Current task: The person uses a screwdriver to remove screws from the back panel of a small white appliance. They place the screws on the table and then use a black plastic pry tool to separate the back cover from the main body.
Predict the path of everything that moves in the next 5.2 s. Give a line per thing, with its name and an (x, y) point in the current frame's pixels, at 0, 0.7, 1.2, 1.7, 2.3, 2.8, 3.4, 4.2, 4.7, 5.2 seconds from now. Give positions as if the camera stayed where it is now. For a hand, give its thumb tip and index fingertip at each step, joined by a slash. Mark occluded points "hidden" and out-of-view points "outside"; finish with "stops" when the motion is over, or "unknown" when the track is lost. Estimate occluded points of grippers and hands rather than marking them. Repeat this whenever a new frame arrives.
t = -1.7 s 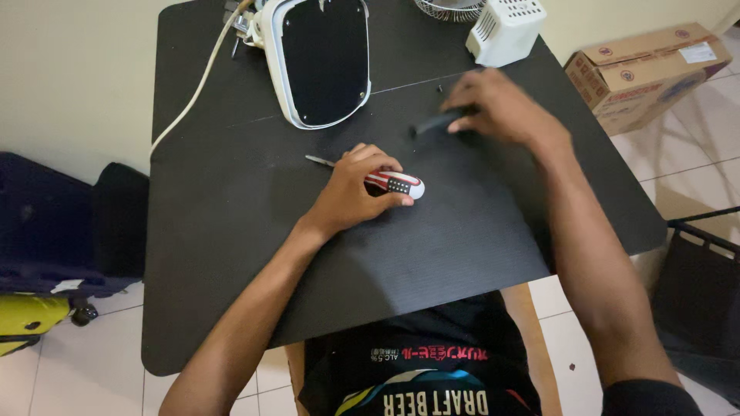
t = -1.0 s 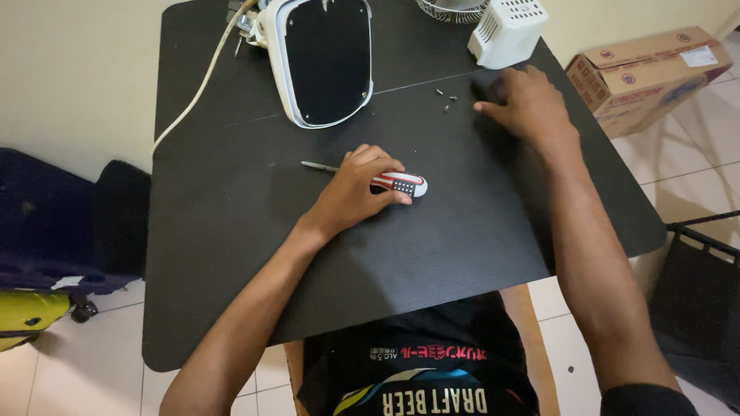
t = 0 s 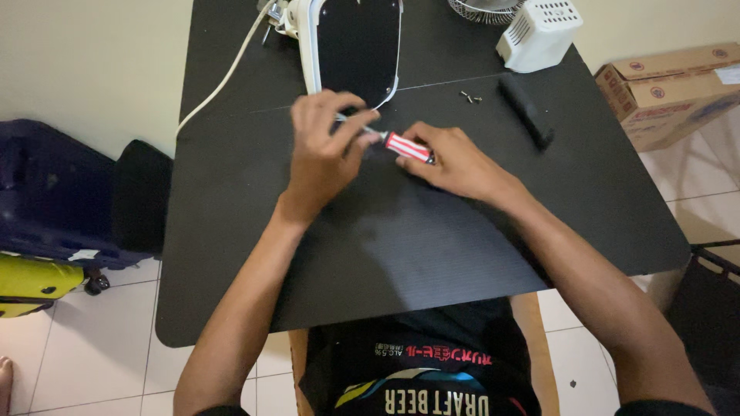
flag-patterned screwdriver: (395, 143) (411, 117) (422, 115) (438, 116) (437, 124) (433, 128) (428, 128) (430, 124) (427, 130) (444, 134)
white appliance with black panel: (351, 49) (356, 53) (354, 55) (351, 56) (351, 56) (349, 58) (347, 58) (343, 57) (345, 58) (357, 64)
left hand: (373, 134)/(370, 116) (345, 115)/(308, 77) (338, 114)/(311, 79) (333, 116)/(309, 81) (346, 116)/(319, 84) (351, 111)/(318, 87) (348, 113)/(316, 92) (345, 112)/(315, 94) (346, 113)/(316, 93) (357, 114)/(328, 99)
right hand: (400, 161)/(405, 146) (409, 143)/(416, 131) (424, 139)/(427, 115) (439, 133)/(444, 121) (441, 142)/(443, 126) (433, 136)/(429, 143) (432, 143)/(434, 115) (433, 140)/(443, 123) (426, 137)/(442, 135) (443, 131)/(444, 149)

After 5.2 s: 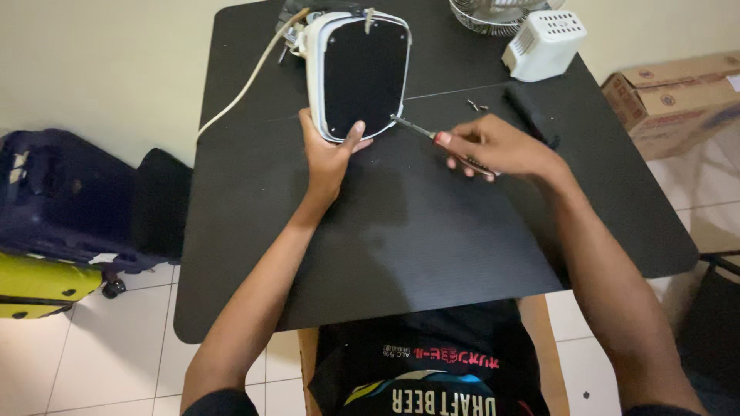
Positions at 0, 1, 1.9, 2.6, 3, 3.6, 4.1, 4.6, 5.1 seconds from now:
right hand: (441, 137)/(443, 154) (469, 113)/(446, 130) (451, 131)/(467, 142) (457, 131)/(467, 142) (450, 138)/(464, 124) (461, 129)/(468, 134) (460, 129)/(464, 126) (460, 130)/(464, 122) (458, 129)/(461, 128)

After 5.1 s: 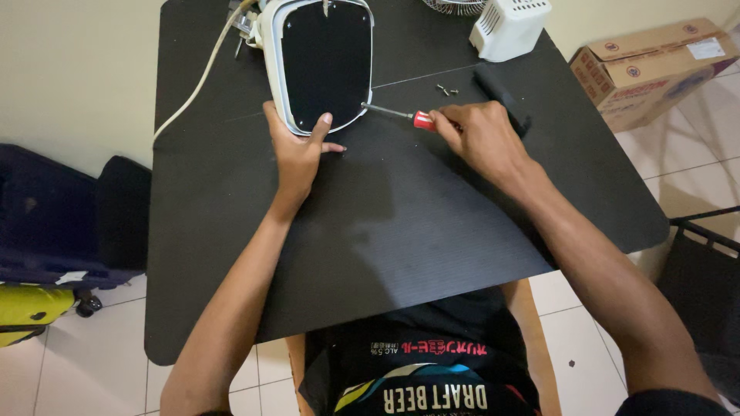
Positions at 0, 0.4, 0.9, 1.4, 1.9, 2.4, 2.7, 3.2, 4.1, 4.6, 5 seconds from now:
right hand: (436, 118)/(439, 118) (435, 118)/(438, 116) (426, 123)/(435, 106) (432, 127)/(443, 112) (437, 123)/(446, 138) (435, 148)/(437, 92) (438, 131)/(448, 105) (437, 136)/(445, 105) (428, 135)/(439, 123) (427, 132)/(439, 115) (424, 141)/(431, 114)

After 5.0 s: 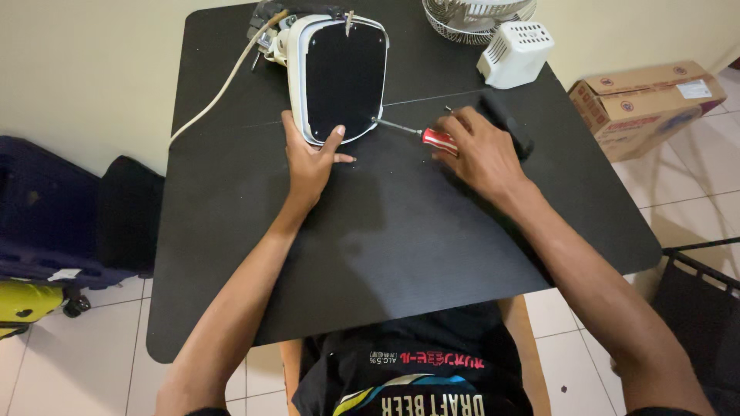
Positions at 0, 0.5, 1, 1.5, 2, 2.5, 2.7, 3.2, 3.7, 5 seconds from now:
flag-patterned screwdriver: (430, 136) (426, 143) (426, 136) (426, 138) (431, 124) (430, 131) (430, 131) (435, 124) stops
right hand: (434, 153)/(441, 128) (424, 149)/(437, 146) (425, 147)/(437, 131) (418, 147)/(432, 140) (483, 80)/(436, 111) (450, 122)/(458, 157) (447, 137)/(451, 140) (446, 145)/(453, 111) (453, 128)/(459, 96) (454, 127)/(460, 109)

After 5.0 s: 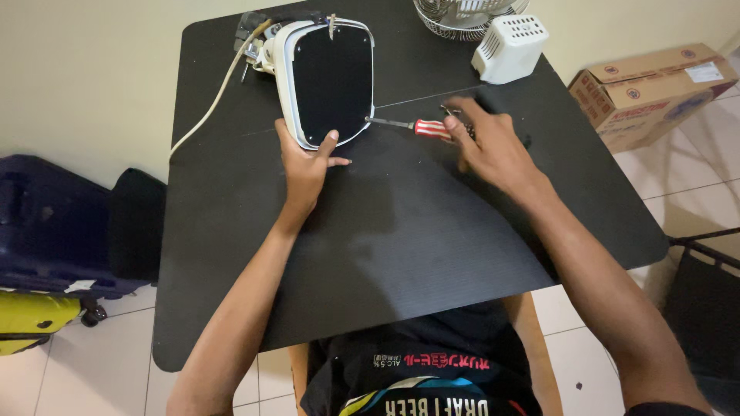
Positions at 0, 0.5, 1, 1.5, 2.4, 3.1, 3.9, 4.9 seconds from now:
right hand: (444, 130)/(450, 111) (435, 145)/(439, 100) (436, 136)/(443, 99) (448, 117)/(444, 121) (442, 120)/(445, 97) (452, 121)/(454, 141) (438, 141)/(438, 110) (437, 130)/(442, 115)

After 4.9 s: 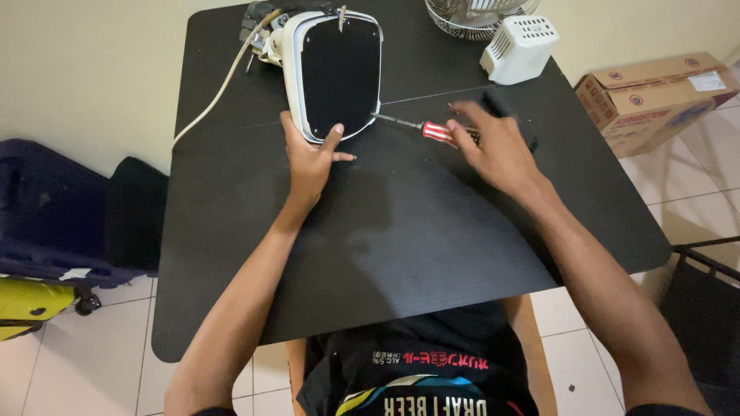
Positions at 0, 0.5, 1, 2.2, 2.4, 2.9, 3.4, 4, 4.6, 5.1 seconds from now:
right hand: (446, 125)/(452, 110) (460, 117)/(463, 126) (449, 132)/(453, 105) (451, 126)/(456, 105) (452, 123)/(455, 127) (450, 133)/(456, 118) (443, 135)/(453, 97) (445, 134)/(453, 101) (450, 123)/(456, 141) (464, 109)/(456, 107)

